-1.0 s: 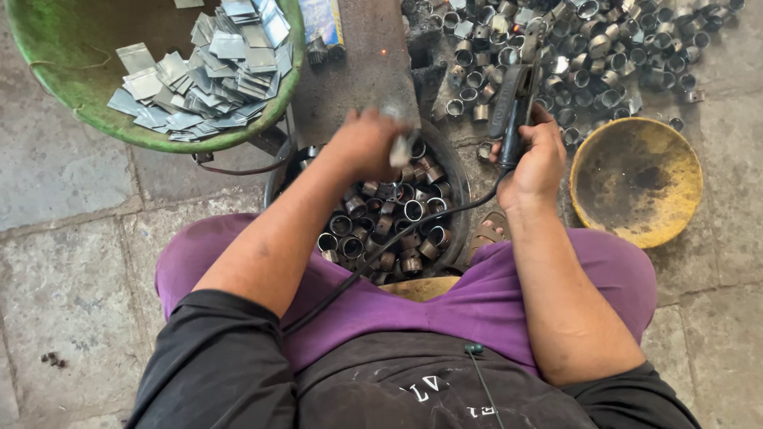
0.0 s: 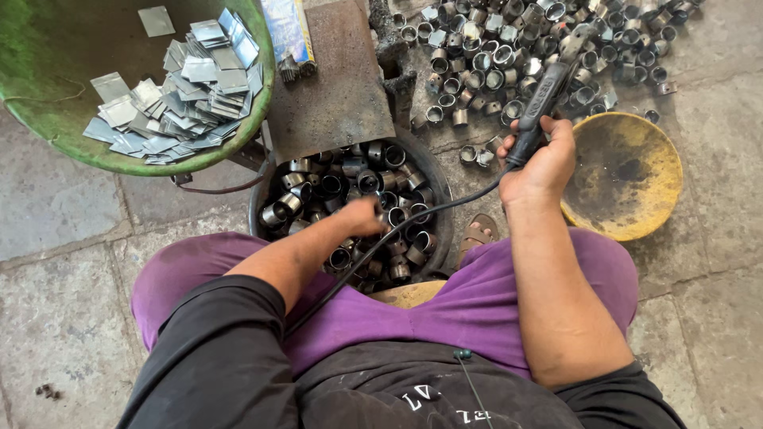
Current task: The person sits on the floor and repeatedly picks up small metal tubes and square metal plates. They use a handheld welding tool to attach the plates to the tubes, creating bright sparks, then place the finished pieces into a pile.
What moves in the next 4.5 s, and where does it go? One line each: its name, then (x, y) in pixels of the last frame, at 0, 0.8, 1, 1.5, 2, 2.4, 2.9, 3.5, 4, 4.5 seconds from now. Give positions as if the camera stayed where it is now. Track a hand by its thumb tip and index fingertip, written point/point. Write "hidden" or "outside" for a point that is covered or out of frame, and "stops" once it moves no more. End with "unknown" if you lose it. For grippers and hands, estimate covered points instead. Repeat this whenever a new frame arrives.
black welding electrode holder with cable: (540, 105) (533, 102) (532, 104) (527, 109) (511, 106) (501, 108) (455, 120) (410, 144) (421, 141) (439, 133)
square metal plate: hidden hidden hidden hidden (340, 99) (362, 118) stops
left hand: (386, 226)/(380, 214) (358, 120)/(354, 111) (362, 121)/(353, 110) (237, 102)/(242, 84) (341, 120)/(324, 90) (361, 140)/(345, 113) (363, 138)/(350, 110) (362, 134)/(355, 128) (366, 140)/(350, 109) (348, 87)/(315, 71)
right hand: (551, 117)/(535, 118) (540, 121)/(523, 123) (539, 121)/(523, 122) (534, 126)/(519, 128) (518, 124)/(505, 121) (512, 125)/(506, 114) (461, 127)/(465, 116) (403, 173)/(427, 140) (423, 156)/(433, 135) (441, 140)/(447, 126)

